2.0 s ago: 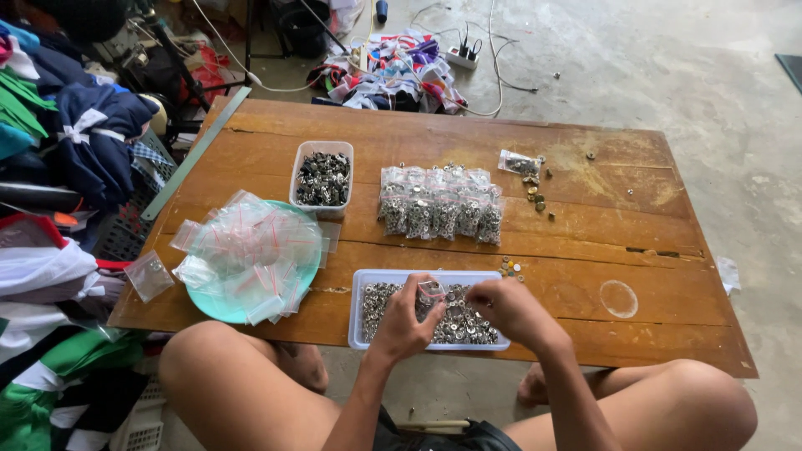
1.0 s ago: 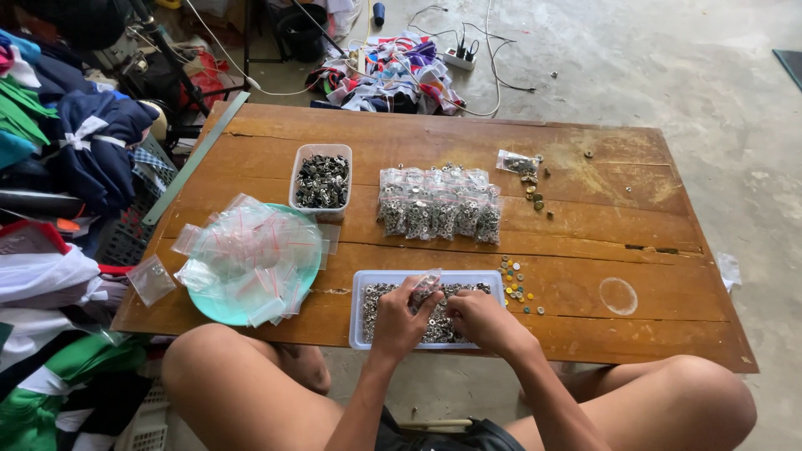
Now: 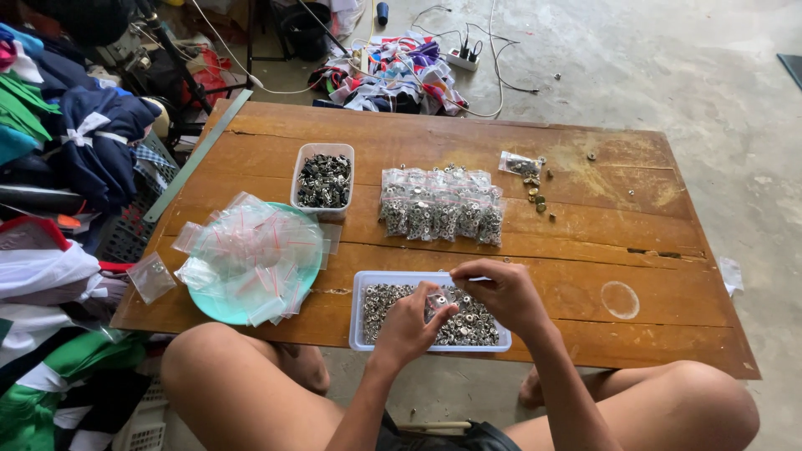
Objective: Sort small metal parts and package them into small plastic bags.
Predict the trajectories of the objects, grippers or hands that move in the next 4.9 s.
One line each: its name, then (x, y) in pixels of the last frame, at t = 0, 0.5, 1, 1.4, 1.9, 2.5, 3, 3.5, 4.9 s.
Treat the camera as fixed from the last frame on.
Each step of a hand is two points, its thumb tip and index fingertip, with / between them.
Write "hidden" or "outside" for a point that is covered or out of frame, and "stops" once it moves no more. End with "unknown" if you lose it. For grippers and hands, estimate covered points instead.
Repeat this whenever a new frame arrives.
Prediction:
small zip bag filled with metal parts: (439, 304) (434, 309) (436, 304) (419, 292) (420, 295) (420, 293) (426, 297) (425, 300) (434, 311)
left hand: (457, 307)/(441, 297) (456, 312)/(439, 296) (451, 304)/(439, 292) (434, 294)/(423, 275) (442, 293)/(432, 281) (440, 291)/(433, 282) (445, 296)/(437, 287) (447, 298)/(439, 287) (462, 316)/(450, 301)
right hand: (458, 285)/(453, 276) (444, 296)/(438, 293) (447, 293)/(446, 285) (445, 316)/(439, 301) (451, 325)/(453, 332) (449, 315)/(449, 317) (454, 324)/(455, 330) (458, 328)/(453, 330) (441, 305)/(439, 297)

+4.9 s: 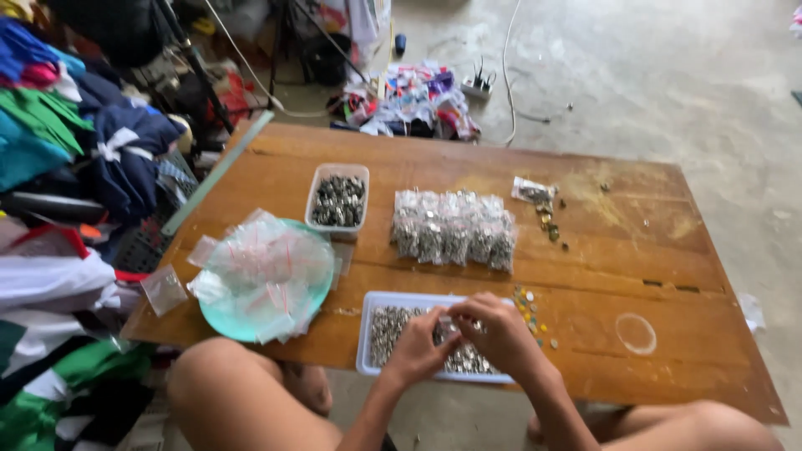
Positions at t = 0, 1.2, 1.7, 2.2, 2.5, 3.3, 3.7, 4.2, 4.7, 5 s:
small zip bag filled with metal parts: (445, 330) (434, 315) (435, 320) (439, 318) (438, 320) (449, 320) (438, 315) (438, 314) (445, 320) (451, 332)
left hand: (473, 335)/(461, 320) (456, 310)/(445, 308) (460, 317)/(447, 312) (457, 318)/(450, 308) (457, 313)/(451, 307) (468, 325)/(455, 312) (467, 316)/(453, 310) (464, 315)/(450, 311) (469, 324)/(454, 320) (472, 334)/(460, 328)
right hand: (452, 324)/(450, 315) (453, 348)/(453, 329) (456, 341)/(447, 338) (455, 336)/(458, 333) (459, 335)/(459, 332) (463, 309)/(455, 305) (474, 326)/(468, 320) (473, 333)/(468, 330) (474, 321)/(465, 312) (464, 324)/(458, 323)

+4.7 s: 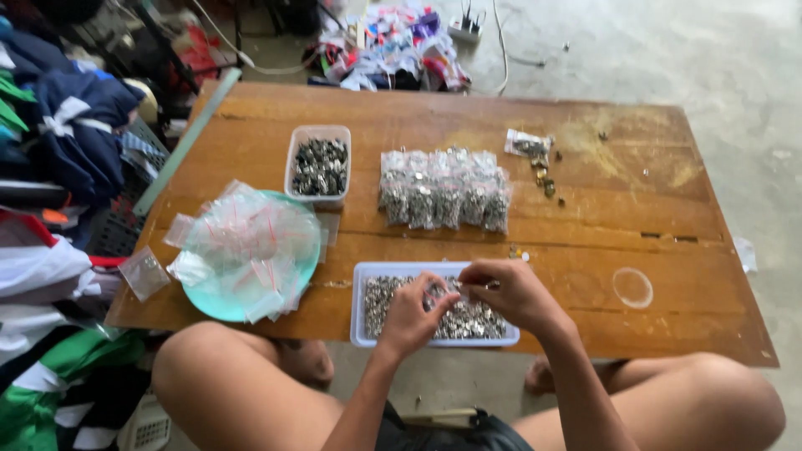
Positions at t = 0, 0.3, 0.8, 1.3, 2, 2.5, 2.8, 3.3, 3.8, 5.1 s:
small zip bag filled with metal parts: (437, 294) (444, 307) (442, 305) (437, 305) (447, 290) (451, 291) (495, 248) (506, 228) stops
left hand: (462, 298)/(447, 293) (466, 307)/(453, 301) (473, 307)/(456, 302) (468, 310)/(455, 302) (453, 279)/(456, 272) (453, 277)/(457, 273) (436, 276)/(444, 273) (450, 299)/(452, 296) (447, 300)/(448, 298) (250, 285)/(242, 273)
right hand: (468, 294)/(458, 285) (457, 299)/(450, 298) (455, 289)/(449, 292) (454, 306)/(452, 302) (461, 281)/(460, 274) (462, 275)/(463, 272) (516, 239)/(510, 236) (524, 215)/(518, 215) (522, 219)/(521, 206) (450, 320)/(441, 305)

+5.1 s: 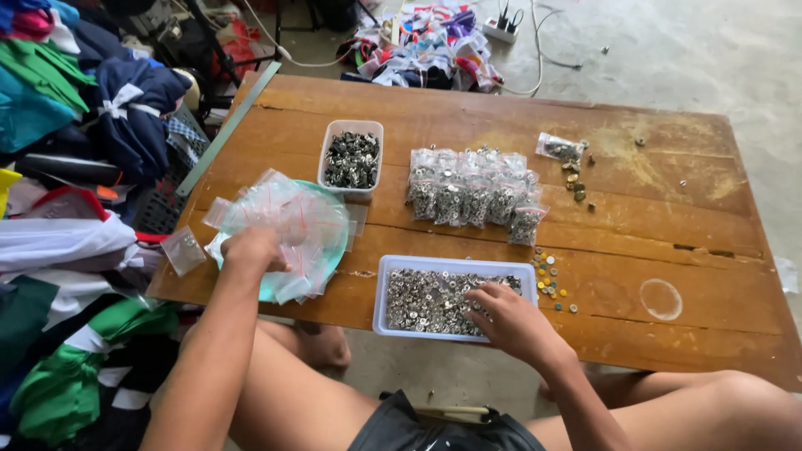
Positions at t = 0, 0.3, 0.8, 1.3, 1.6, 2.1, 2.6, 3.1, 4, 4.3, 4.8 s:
small clear zip bag: hidden hidden (286, 238) (423, 259) (451, 286) (452, 295) (453, 301) (455, 293) (463, 297) (459, 294) (460, 303)
left hand: (278, 265)/(271, 253) (273, 263)/(269, 250) (301, 247)/(296, 241) (422, 251)/(422, 248) (443, 275)/(445, 277) (445, 278)/(442, 284) (456, 284)/(456, 287) (442, 278)/(445, 267) (474, 309)/(456, 298) (465, 305)/(452, 309) (462, 304)/(451, 312)
right hand: (471, 314)/(463, 299) (471, 322)/(465, 304) (480, 313)/(472, 293) (474, 287)/(463, 276) (470, 284)/(462, 278) (468, 286)/(461, 279) (459, 298)/(454, 289) (470, 294)/(470, 294) (467, 289)/(478, 294) (457, 304)/(468, 306) (462, 303)/(461, 293)

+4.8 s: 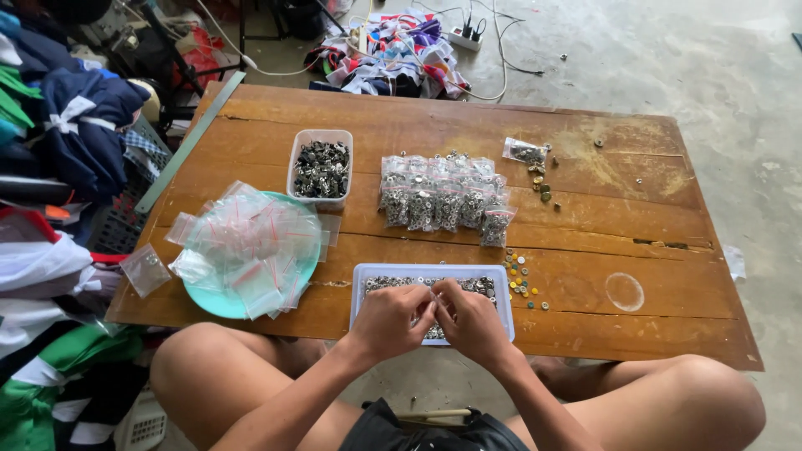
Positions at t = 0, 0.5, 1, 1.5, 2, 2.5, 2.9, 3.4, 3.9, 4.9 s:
small clear zip bag: (432, 304) (431, 309) (429, 300) (436, 307) (439, 310) (433, 302) (410, 285) (409, 279) (422, 296) (420, 302)
left hand: (434, 305)/(423, 314) (423, 278)/(422, 293) (398, 266)/(386, 278) (448, 327)/(447, 285) (450, 327)/(453, 290) (449, 317)/(445, 287) (431, 301)/(428, 266) (430, 291)/(421, 259) (438, 317)/(434, 286) (435, 326)/(430, 289)
right hand: (435, 304)/(433, 294) (436, 315)/(438, 309) (446, 305)/(453, 302) (443, 303)/(445, 298) (446, 302)/(445, 302) (448, 296)/(448, 304) (427, 323)/(416, 304) (405, 333)/(405, 325) (465, 325)/(463, 331) (452, 313)/(449, 313)

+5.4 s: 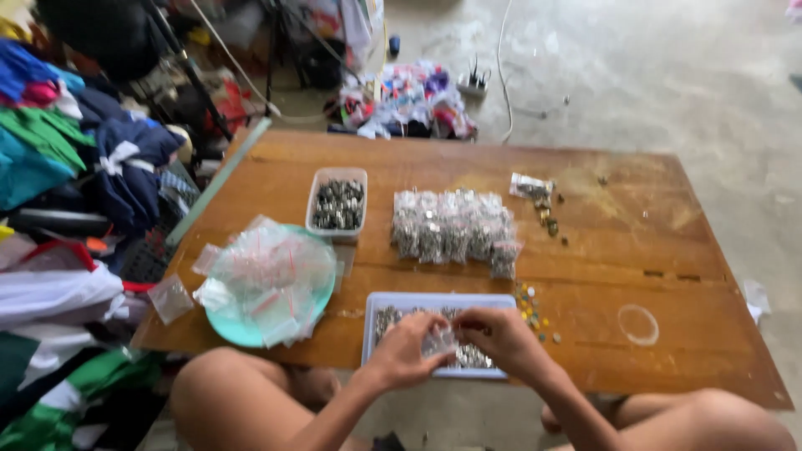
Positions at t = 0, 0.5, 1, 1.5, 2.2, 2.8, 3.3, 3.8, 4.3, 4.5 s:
small clear zip bag: (437, 341) (441, 343) (440, 343) (440, 344) (447, 353) (448, 343) (454, 348) (453, 344) (455, 338) (451, 335)
left hand: (458, 360)/(450, 329) (463, 357)/(451, 327) (466, 352)/(456, 322) (461, 348)/(458, 320) (459, 350)/(463, 327) (458, 355)/(451, 332) (462, 353)/(471, 331) (467, 350)/(466, 334) (466, 346)/(469, 322) (461, 341)/(466, 318)
right hand: (457, 335)/(453, 331) (456, 333)/(458, 327) (451, 333)/(444, 325) (448, 350)/(451, 357) (445, 359)/(446, 365) (475, 357)/(455, 333) (452, 366)/(462, 372) (456, 359)/(452, 362) (461, 356)/(455, 351) (460, 346)/(453, 348)

